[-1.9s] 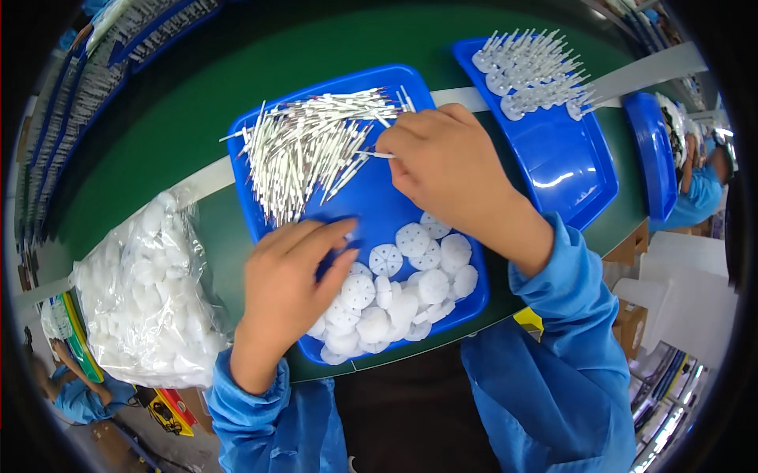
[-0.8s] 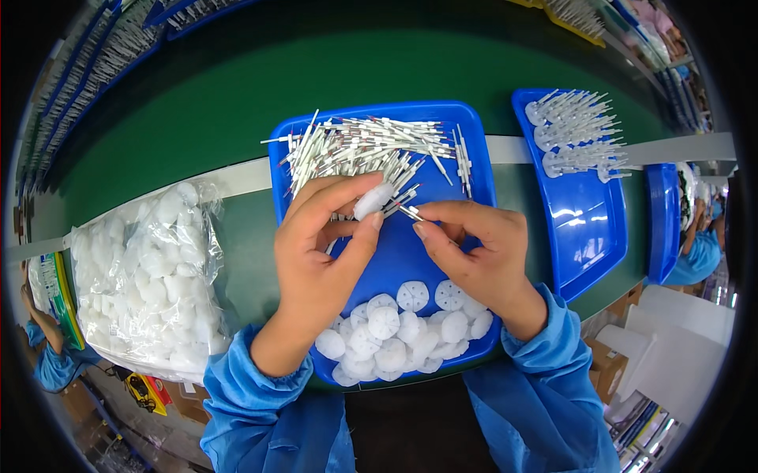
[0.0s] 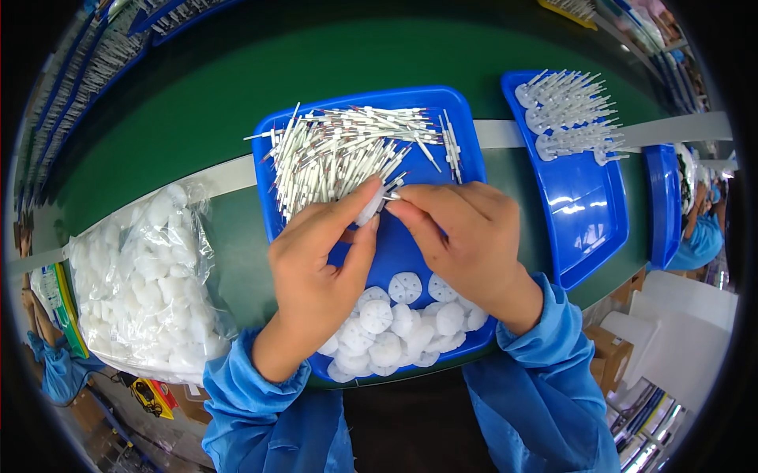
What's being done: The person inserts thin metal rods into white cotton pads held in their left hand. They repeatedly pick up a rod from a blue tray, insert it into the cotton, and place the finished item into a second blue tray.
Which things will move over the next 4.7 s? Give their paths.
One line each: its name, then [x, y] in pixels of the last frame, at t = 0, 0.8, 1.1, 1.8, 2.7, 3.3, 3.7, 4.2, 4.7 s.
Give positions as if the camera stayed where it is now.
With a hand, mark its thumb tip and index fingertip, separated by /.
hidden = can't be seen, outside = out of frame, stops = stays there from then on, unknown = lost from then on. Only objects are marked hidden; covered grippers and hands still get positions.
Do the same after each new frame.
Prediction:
white perforated round pad: [371, 205] [386, 218] [397, 225] [405, 229] [352, 192] [360, 199] [369, 209] [371, 213] [383, 220]
thin white metal-tipped rod: [394, 196] hidden hidden hidden [382, 237] [390, 222] [386, 212] hidden hidden
thin white metal-tipped rod: hidden hidden hidden hidden [417, 210] [394, 208] [391, 198] [401, 208] hidden
left hand: [366, 222]/[376, 180] [384, 239]/[388, 200] [391, 236]/[402, 207] [392, 245]/[407, 202] [353, 206]/[349, 167] [353, 214]/[362, 175] [360, 228]/[367, 188] [386, 235]/[371, 186] [388, 240]/[384, 195]
right hand: [395, 209]/[407, 198] [404, 227]/[400, 191] [408, 237]/[403, 199] [416, 217]/[415, 208] [409, 217]/[411, 204] [397, 225]/[396, 207] [394, 211]/[403, 200] [401, 215]/[398, 190] [402, 228]/[398, 194]

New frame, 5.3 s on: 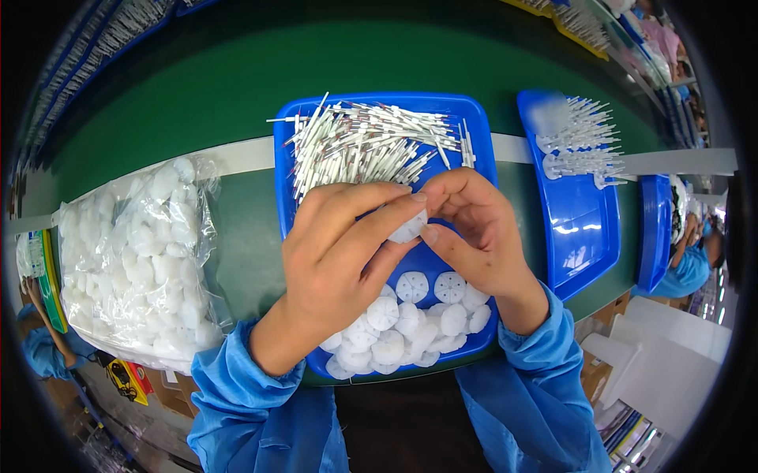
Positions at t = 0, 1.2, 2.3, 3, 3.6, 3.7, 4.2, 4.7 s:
white perforated round pad: [407, 222] [356, 214] [376, 217] [380, 226] [393, 234] [399, 237] [366, 230] [373, 216]
thin white metal-tipped rod: hidden [372, 263] [390, 257] hidden hidden hidden [365, 277] [383, 270]
thin white metal-tipped rod: hidden [384, 253] [402, 248] hidden hidden hidden [380, 271] [392, 259]
thin white metal-tipped rod: hidden [446, 197] [399, 218] [410, 224] [401, 243] [400, 247] [393, 264] [407, 253]
thin white metal-tipped rod: [443, 154] [443, 154] [443, 154] [443, 154] [443, 154] [443, 154] [445, 154] [433, 235]
left hand: [395, 238]/[414, 202] [357, 225]/[360, 184] [363, 230]/[379, 193] [388, 250]/[380, 201] [389, 256]/[397, 209] [389, 257]/[401, 213] [369, 236]/[378, 198] [366, 232]/[378, 197]
right hand: [420, 234]/[421, 198] [429, 212]/[433, 195] [398, 232]/[406, 219] [408, 234]/[412, 206] [411, 235]/[413, 211] [415, 242]/[418, 214] [462, 173]/[457, 152] [420, 239]/[420, 221]

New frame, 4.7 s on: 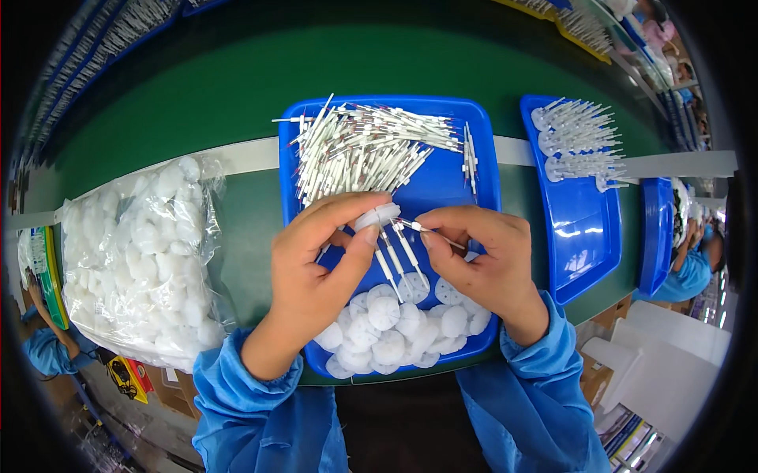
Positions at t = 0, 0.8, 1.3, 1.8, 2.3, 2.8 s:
white perforated round pad: [377, 216] [391, 224] [385, 232] [399, 242] [406, 246] [389, 247]
thin white metal-tipped rod: [410, 253] [405, 264] [417, 271] hidden hidden hidden
thin white metal-tipped rod: [436, 235] [408, 223] [407, 223] [407, 240] [408, 258] [408, 277]
left hand: [370, 232]/[382, 197] [375, 241]/[393, 206] [384, 255]/[384, 210] [396, 265]/[406, 222] [398, 261]/[413, 225] [389, 262]/[401, 229]
right hand: [423, 240]/[423, 221] [410, 236]/[422, 228] [407, 239]/[417, 224] [408, 252]/[412, 214] [413, 260]/[416, 220] [464, 171]/[468, 166]

